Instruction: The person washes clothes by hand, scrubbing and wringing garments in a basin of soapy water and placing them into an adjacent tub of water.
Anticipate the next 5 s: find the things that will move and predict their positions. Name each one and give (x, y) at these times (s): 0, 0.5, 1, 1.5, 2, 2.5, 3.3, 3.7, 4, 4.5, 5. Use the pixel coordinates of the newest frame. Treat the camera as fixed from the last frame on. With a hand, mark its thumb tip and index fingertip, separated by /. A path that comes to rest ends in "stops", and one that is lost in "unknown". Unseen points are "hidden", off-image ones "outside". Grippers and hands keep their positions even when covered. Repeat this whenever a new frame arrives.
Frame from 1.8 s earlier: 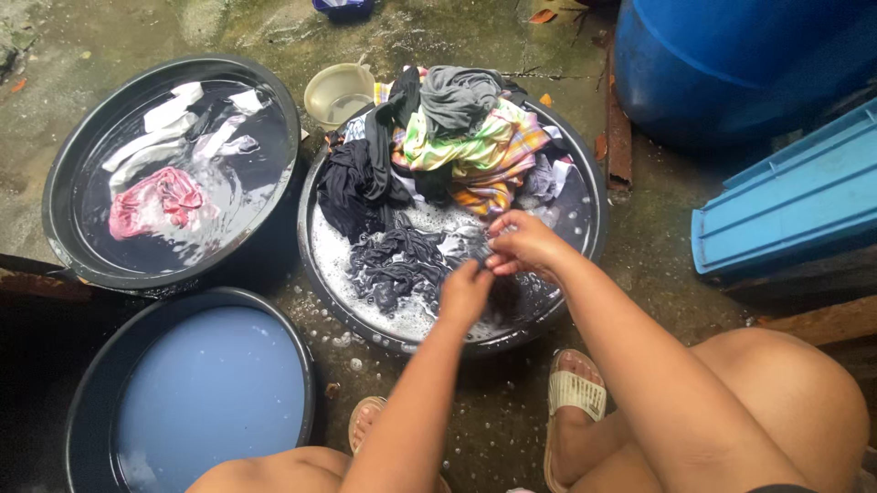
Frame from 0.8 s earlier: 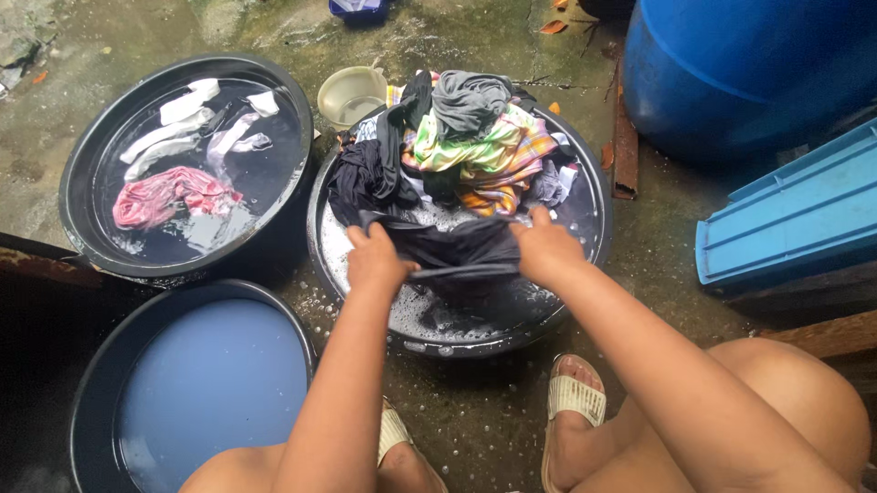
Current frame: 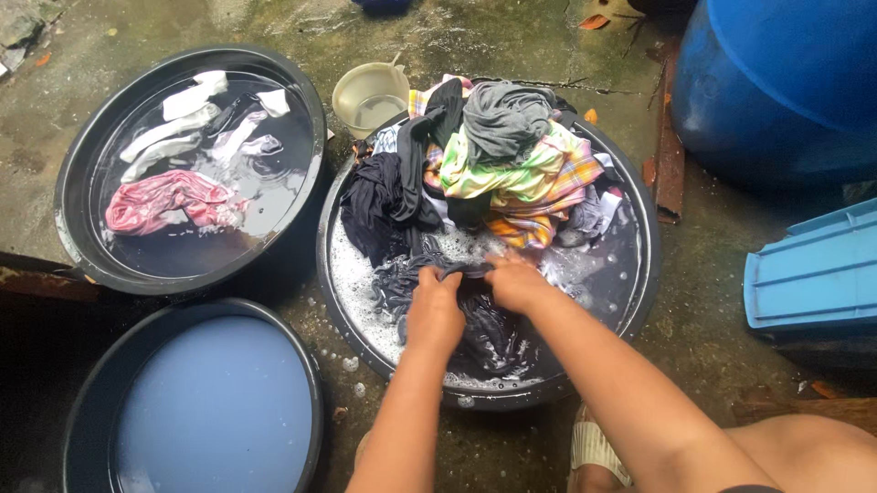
dark gray underwear: (473, 301) (482, 265) (504, 183) (490, 309) (489, 312) (487, 318) (513, 241) (477, 285) (484, 294) (487, 324) (474, 291)
left hand: (450, 305)/(458, 278) (419, 286)/(413, 245) (390, 175)/(423, 8) (431, 326)/(404, 279) (461, 349)/(454, 324) (449, 343)/(430, 321) (358, 76)/outside (359, 259)/(362, 211) (423, 305)/(421, 264) (454, 352)/(456, 326) (386, 314)/(366, 246)
right hand: (496, 288)/(486, 281) (563, 276)/(554, 248) (607, 136)/(642, 79) (565, 303)/(557, 276) (517, 323)/(527, 322) (536, 332)/(533, 318) outside (611, 296)/(604, 287) (560, 320)/(536, 288) (531, 336)/(522, 316) (582, 301)/(572, 269)

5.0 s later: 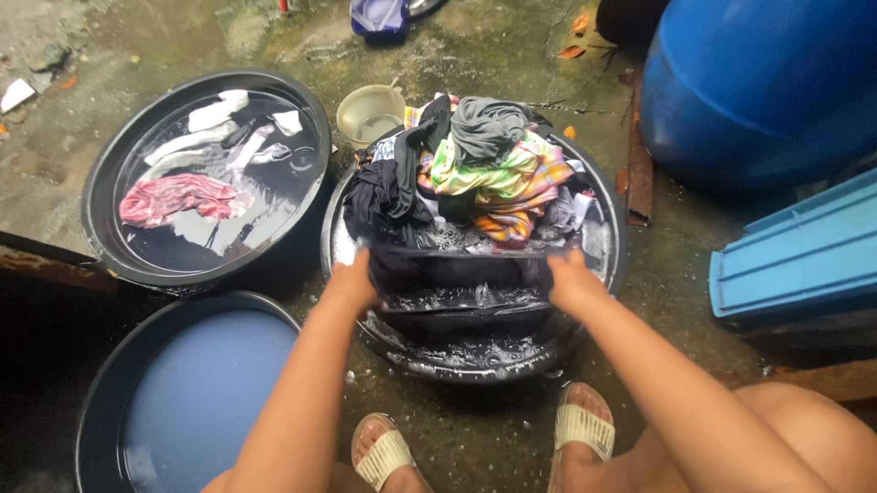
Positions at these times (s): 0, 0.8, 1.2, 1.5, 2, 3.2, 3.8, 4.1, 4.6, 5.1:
dark gray underwear: (460, 285) (483, 271) (481, 314) (480, 320) (468, 294) (493, 161) (485, 283) (499, 310) (502, 328) (512, 292)
left hand: (379, 305)/(362, 243) (393, 214)/(408, 133) (448, 336)/(443, 291) (450, 348)/(449, 315) (393, 284)/(394, 254) (503, 291)/(485, 241) (493, 251)/(496, 198) (501, 349)/(488, 284) (489, 357)/(488, 325) (493, 336)/(447, 262)
right hand: (560, 294)/(552, 266) (524, 216)/(515, 151) (520, 337)/(508, 289) (515, 333)/(505, 308) (545, 320)/(537, 253) (539, 42)/(516, 51) (483, 273)/(499, 178) (513, 332)/(516, 298) (517, 350)/(521, 314) (484, 289)/(492, 256)

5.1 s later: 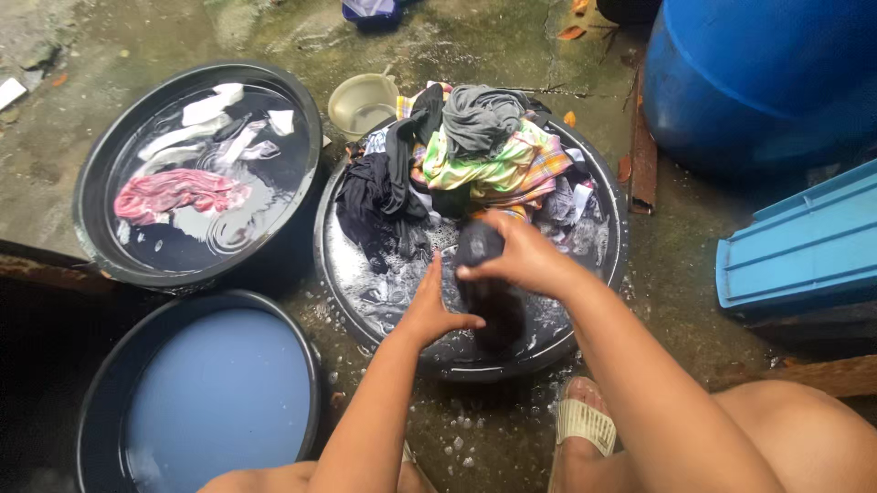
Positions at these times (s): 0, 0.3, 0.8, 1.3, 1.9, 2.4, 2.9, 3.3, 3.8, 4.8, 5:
dark gray underwear: (489, 281) (482, 248) (477, 266) (446, 269) (467, 259) (345, 240) (261, 226) (233, 155) stops
black underwear: (366, 205) (366, 205) (366, 205) (366, 205) (366, 205) (366, 205) (366, 205) (361, 193) (367, 202) (380, 171) (405, 179)
left hand: (480, 326)/(433, 252) (452, 252)/(439, 223) (448, 242)/(426, 208) (410, 225)/(446, 227) (490, 265)/(488, 247) (514, 372)/(521, 351) (254, 226)/(242, 229) (393, 227)/(394, 217) (384, 238)/(374, 235) outside outside
right hand: (464, 279)/(474, 245) (493, 243)/(503, 187) (561, 225)/(495, 216) (464, 259)/(464, 235) (465, 223)/(462, 222) (463, 319)/(461, 321) (455, 298)/(459, 305) (453, 320)/(456, 325) (467, 309)/(468, 312) (411, 285)/(416, 250) (459, 270)/(450, 246)

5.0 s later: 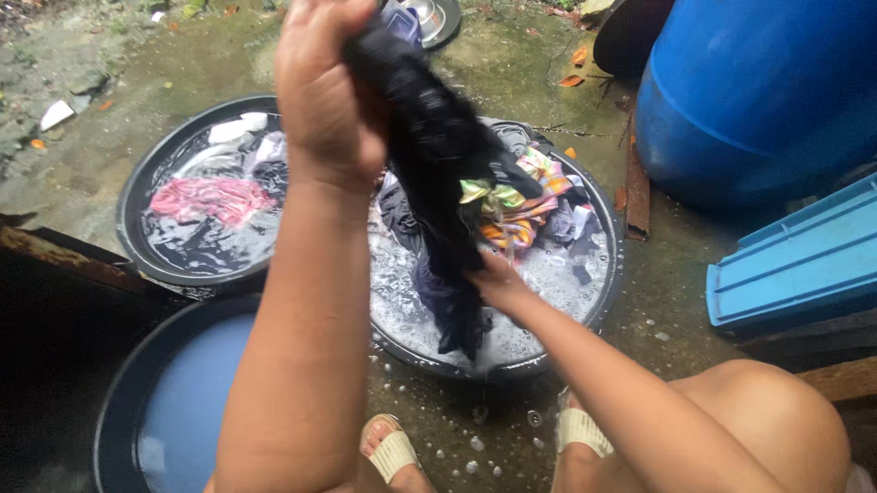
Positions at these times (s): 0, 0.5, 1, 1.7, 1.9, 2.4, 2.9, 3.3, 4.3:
black underwear: (436, 178) (490, 276) (479, 281) (462, 272) (482, 283) (479, 289) (457, 280) (458, 302) (465, 326)
left hand: (355, 15)/(348, 5) (432, 289)/(420, 275) (455, 251)/(459, 261) (398, 254)/(394, 253) (471, 285)/(460, 258) (442, 269)/(449, 271) (407, 243)/(395, 228) (422, 328)/(417, 302) (431, 345)/(426, 333)
right hand: (468, 275)/(461, 254) (511, 234)/(500, 231) (493, 328)/(499, 284) (516, 231)/(512, 240) (486, 252)/(488, 254) (489, 262)/(490, 258) (495, 289)/(501, 274) (487, 346)/(485, 290) (505, 342)/(505, 315)

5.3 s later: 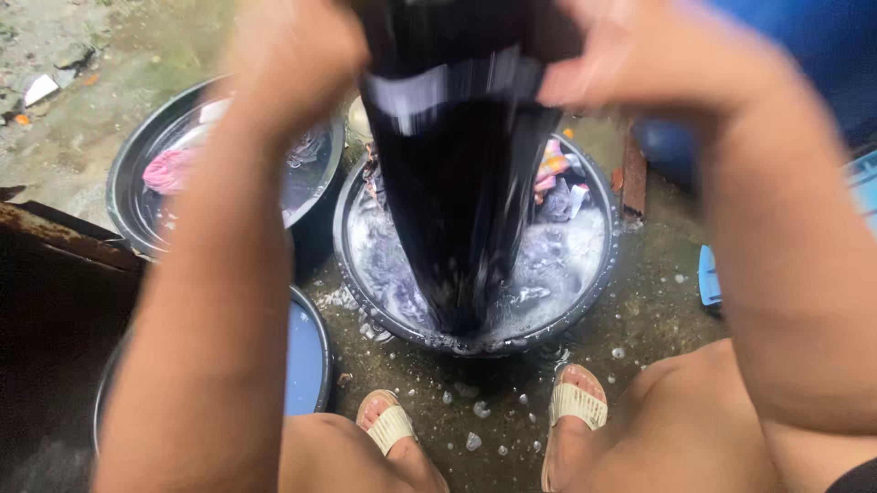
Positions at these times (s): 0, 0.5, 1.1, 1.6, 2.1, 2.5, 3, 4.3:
black underwear: (459, 157) (463, 287) (467, 324) (476, 197) (471, 168) (465, 292) (474, 329) (477, 142)
right hand: (565, 140)/(524, 27) (480, 329)/(480, 273) (499, 334)/(490, 304) (550, 195)/(532, 92) (551, 145)/(541, 40) (499, 317)/(496, 265) (490, 338)/(494, 297) (555, 0)/(560, 22)

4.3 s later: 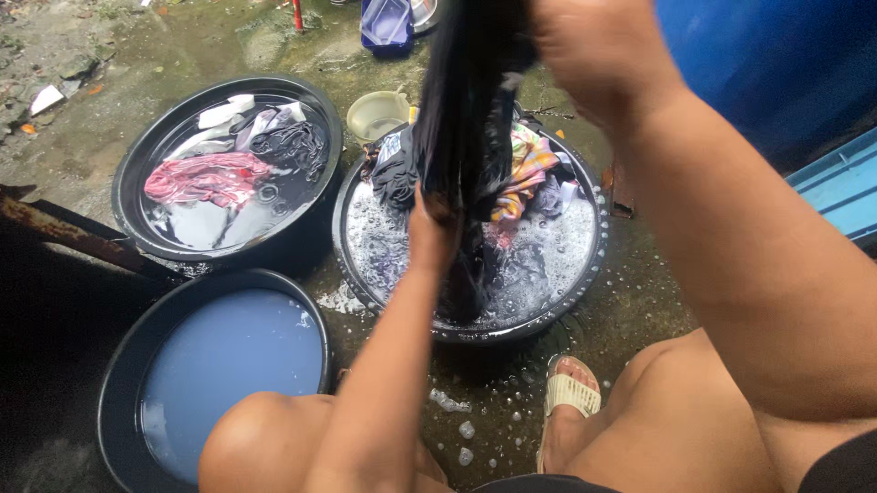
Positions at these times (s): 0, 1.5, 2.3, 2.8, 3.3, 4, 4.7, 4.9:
black underwear: (466, 137) (500, 287) (463, 172) (473, 188) (465, 180) (460, 199) (383, 208) (366, 210)
left hand: (458, 202)/(420, 182) (493, 321)/(477, 277) (431, 192)/(409, 171) (443, 235)/(429, 202) (425, 184)/(427, 182) (516, 258)/(521, 243) (456, 260)/(466, 248) (331, 193)/(328, 192)
right hand: (532, 3)/(538, 23) (496, 285)/(527, 285) (534, 171)/(517, 159) (539, 155)/(511, 154) (505, 168)/(500, 155) (470, 228)/(451, 223) (435, 230)/(440, 242) (442, 237)/(444, 250)

